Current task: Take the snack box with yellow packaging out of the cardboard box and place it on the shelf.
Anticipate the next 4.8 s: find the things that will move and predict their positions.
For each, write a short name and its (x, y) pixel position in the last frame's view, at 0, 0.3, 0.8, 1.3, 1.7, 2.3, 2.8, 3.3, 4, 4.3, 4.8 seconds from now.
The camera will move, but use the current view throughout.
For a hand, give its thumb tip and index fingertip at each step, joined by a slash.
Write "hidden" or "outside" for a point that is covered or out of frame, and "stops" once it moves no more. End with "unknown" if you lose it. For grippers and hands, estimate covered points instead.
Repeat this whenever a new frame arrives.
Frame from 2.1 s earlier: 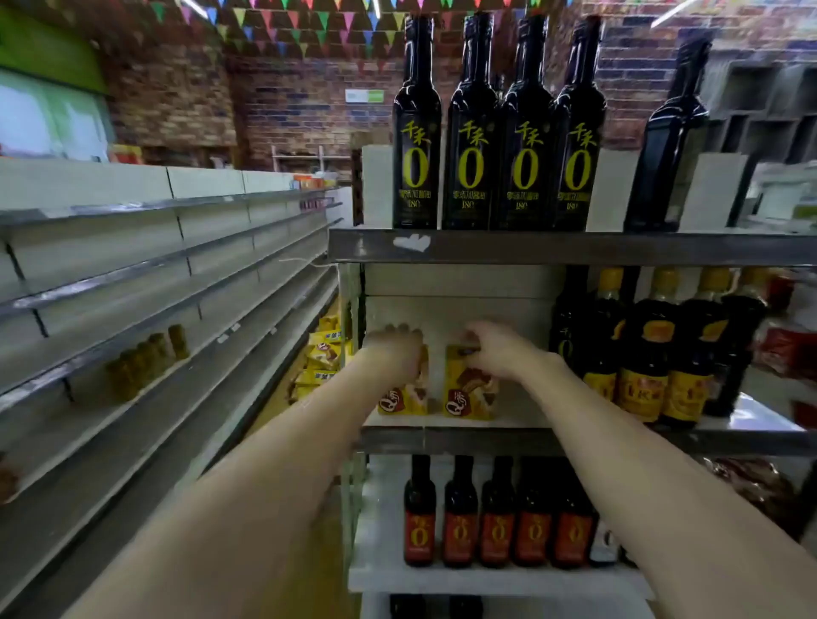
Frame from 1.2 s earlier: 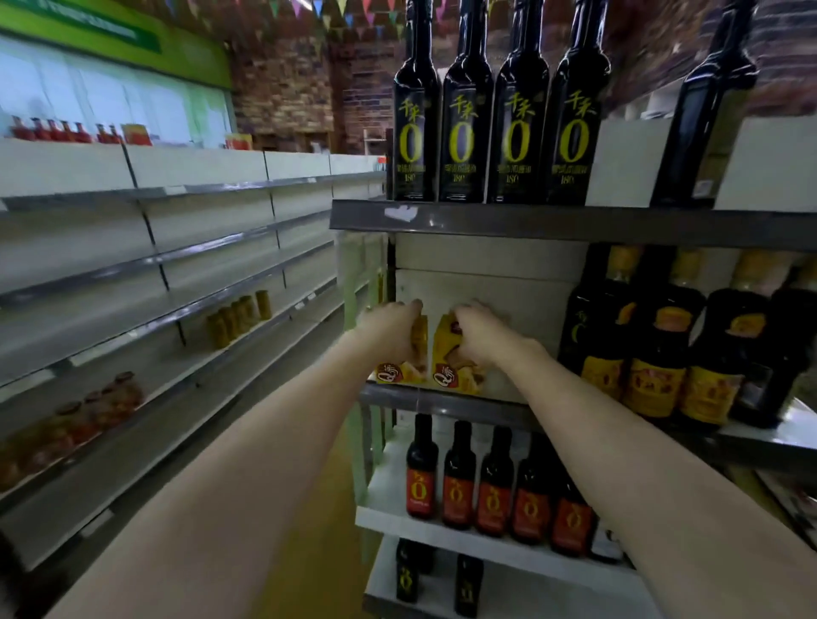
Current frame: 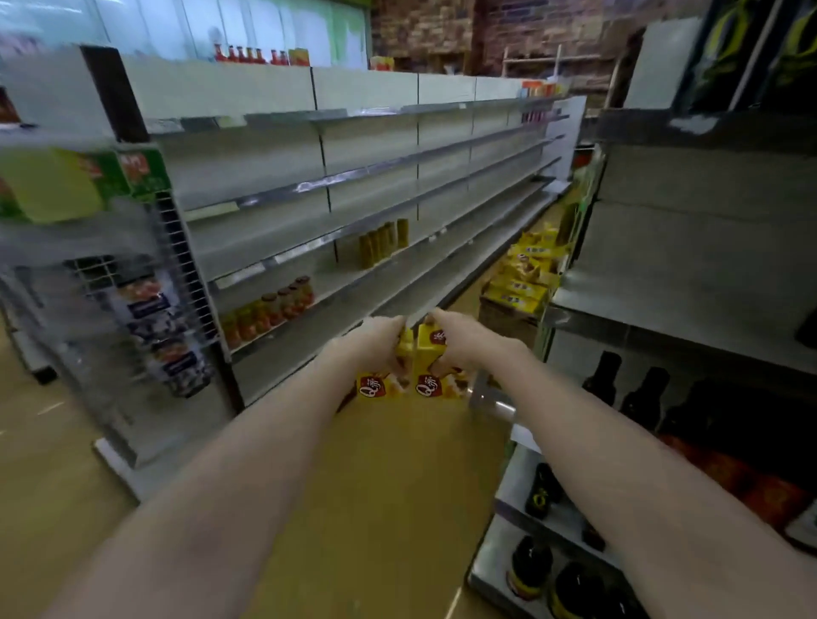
yellow Q chocolate cake box: (384, 366) (402, 327) (394, 290) (382, 253) (404, 231) (425, 197) (437, 184) (457, 176) (500, 157) (509, 156) (526, 146)
yellow Q chocolate cake box: (440, 364) (450, 326) (430, 288) (410, 250) (427, 233) (449, 203) (458, 184) (475, 176) (515, 160) (522, 157) (536, 148)
left hand: (406, 380)/(401, 341) (421, 339)/(418, 302) (407, 296)/(408, 272) (391, 259)/(398, 237) (411, 238)/(415, 220) (435, 198)/(432, 191) (442, 183)/(441, 178) (462, 175)/(460, 172) (507, 156)/(501, 154) (515, 155)/(510, 153) (530, 145)/(526, 142)
right hand: (435, 371)/(429, 319) (442, 335)/(437, 297) (425, 294)/(426, 269) (406, 252)/(407, 232) (429, 235)/(429, 220) (449, 206)/(455, 195) (458, 186)/(463, 178) (472, 177)/(482, 170) (512, 160)/(521, 156) (520, 158)/(528, 154) (535, 148)/(542, 145)

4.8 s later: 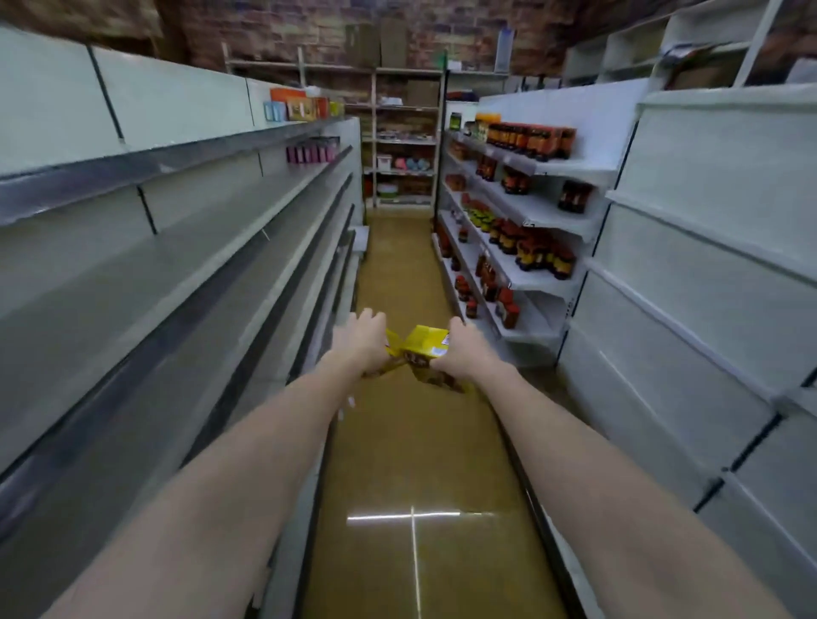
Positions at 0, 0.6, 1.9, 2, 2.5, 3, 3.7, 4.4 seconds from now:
yellow Q chocolate cake box: (387, 352) (423, 237) (372, 187) (369, 184) (350, 162) (315, 155) (295, 162) (298, 162)
yellow Q chocolate cake box: (433, 356) (447, 242) (390, 187) (387, 184) (367, 162) (331, 152) (306, 160) (304, 158)
left hand: (403, 350)/(381, 333) (428, 238)/(417, 225) (375, 189)/(366, 180) (371, 184)/(363, 179) (355, 156)/(343, 157) (318, 148)/(306, 149) (301, 157)/(286, 160) (300, 158)/(289, 154)
right hand: (430, 362)/(449, 339) (448, 246)/(458, 233) (390, 189)/(396, 182) (387, 185)/(392, 179) (367, 162)/(370, 156) (332, 150)/(332, 143) (309, 157)/(305, 153) (307, 160)/(295, 147)

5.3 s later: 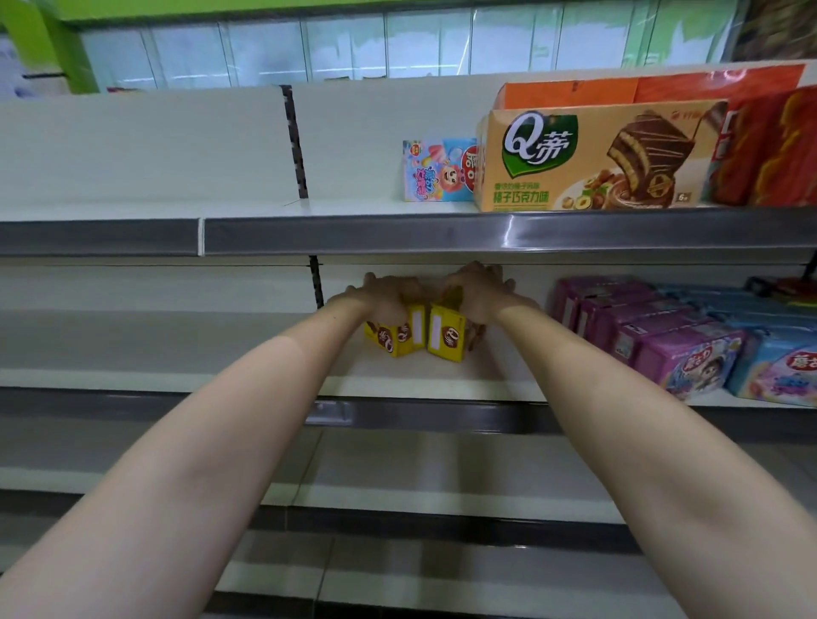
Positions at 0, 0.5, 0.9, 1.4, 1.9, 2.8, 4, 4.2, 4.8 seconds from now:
yellow Q chocolate cake box: (396, 328) (369, 324) (357, 319) (356, 318) (335, 324) (337, 335) (339, 300) (342, 298) (334, 300)
yellow Q chocolate cake box: (451, 329) (455, 330) (435, 321) (430, 319) (419, 318) (424, 329) (423, 334) (428, 335) (409, 316)
left hand: (399, 316)/(422, 303) (381, 318)/(367, 286) (343, 311)/(372, 290) (367, 310)/(369, 272) (348, 297)/(352, 299) (364, 316)/(363, 285) (340, 306)/(313, 285) (340, 298)/(344, 281) (390, 317)/(382, 310)
right hand: (468, 299)/(437, 299) (428, 320)/(448, 291) (431, 322)/(417, 282) (412, 316)/(420, 277) (396, 284)/(414, 297) (406, 315)/(417, 283) (368, 306)/(373, 285) (393, 304)/(424, 287) (417, 330)/(410, 290)

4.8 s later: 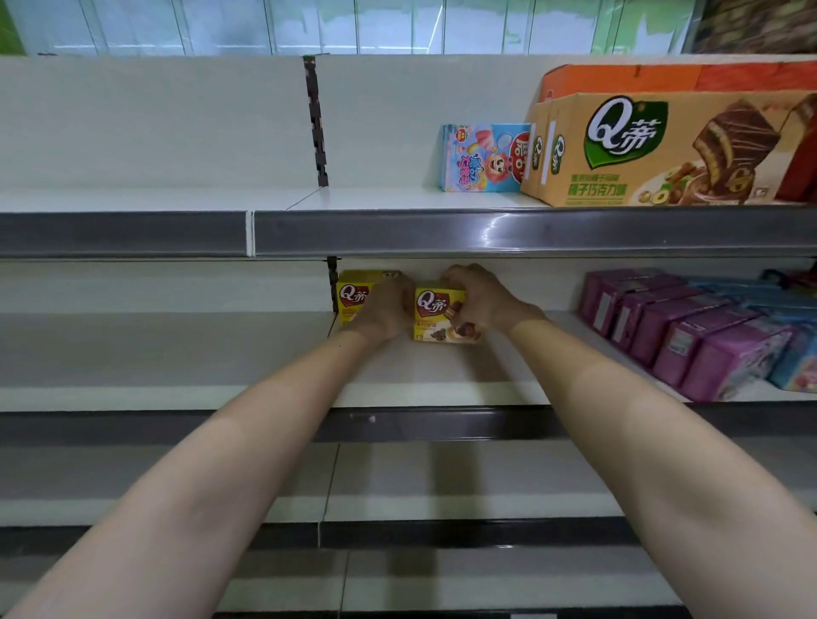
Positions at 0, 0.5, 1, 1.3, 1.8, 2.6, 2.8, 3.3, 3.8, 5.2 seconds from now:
yellow Q chocolate cake box: (447, 314) (439, 303) (433, 298) stops
left hand: (427, 315)/(417, 307) (380, 319)/(387, 310) (386, 325)/(391, 306) (372, 321)/(388, 310) (193, 369)/(196, 359) outside unknown
right hand: (456, 329)/(443, 285) (446, 307)/(442, 271) (436, 298)/(442, 275) (413, 303)/(410, 301) (260, 363)/(251, 360) outside outside unknown

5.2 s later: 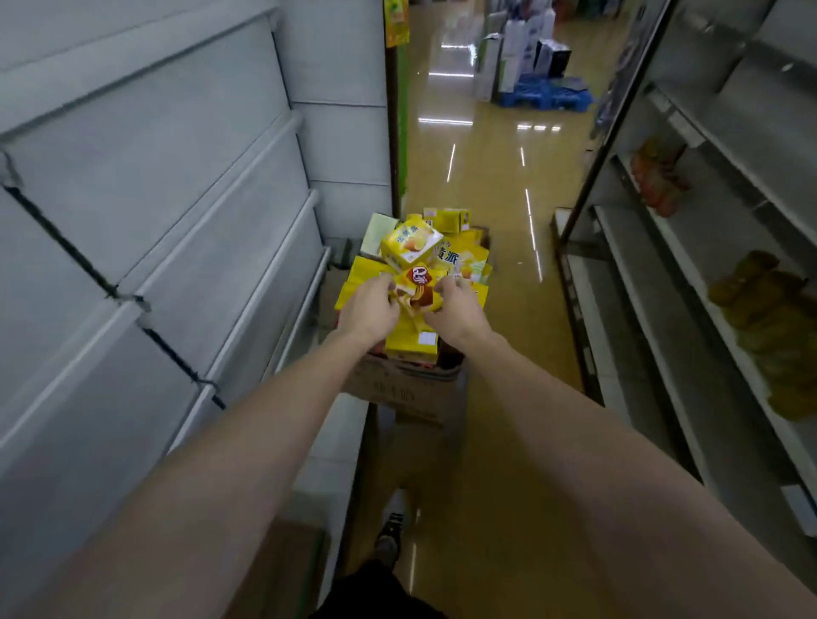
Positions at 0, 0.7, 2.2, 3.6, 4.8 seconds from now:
yellow Q chocolate cake box: (417, 288) (413, 242) outside hidden hidden
yellow egg yolk pie box: (412, 243) (421, 240) outside hidden hidden
left hand: (391, 301)/(392, 290) (430, 258)/(404, 232) outside unknown
right hand: (423, 310)/(436, 292) (407, 285)/(426, 276) outside unknown

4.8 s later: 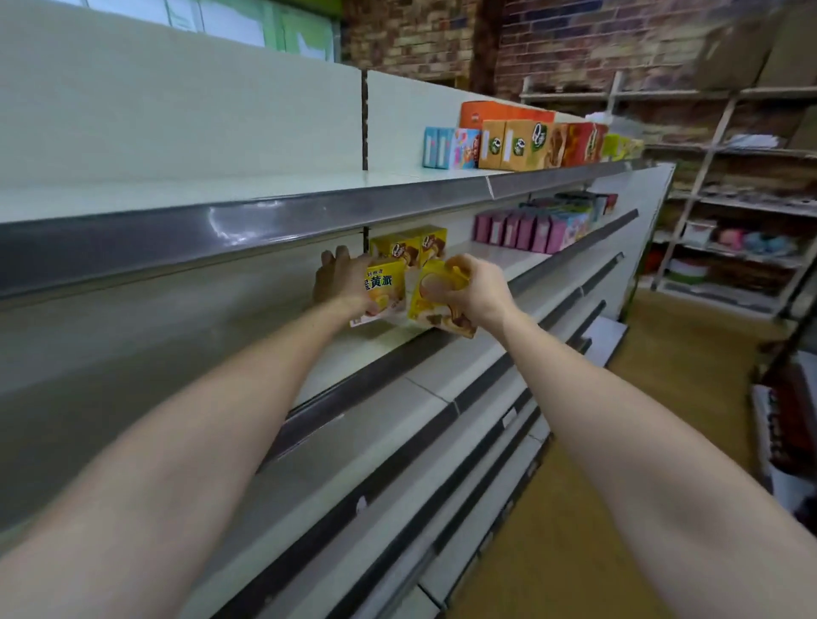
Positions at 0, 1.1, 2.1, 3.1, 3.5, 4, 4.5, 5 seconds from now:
yellow Q chocolate cake box: (443, 299) (445, 273) (433, 267) (421, 260) (430, 260) stops
yellow egg yolk pie box: (379, 290) (393, 269) (382, 278) (379, 275) (385, 275) (386, 274) (373, 264) (372, 265)
left hand: (378, 312)/(375, 258) (442, 281)/(429, 258) (403, 275)/(381, 251) (416, 262)/(385, 247) (407, 273)/(383, 245) (376, 275)/(369, 264) (360, 265)/(353, 258) (353, 272)/(338, 258)
right hand: (422, 298)/(445, 268) (445, 281)/(441, 248) (433, 275)/(430, 243) (424, 261)/(419, 239) (427, 258)/(414, 237) (402, 263)/(384, 247) (389, 254)/(377, 248) (381, 268)/(366, 247)

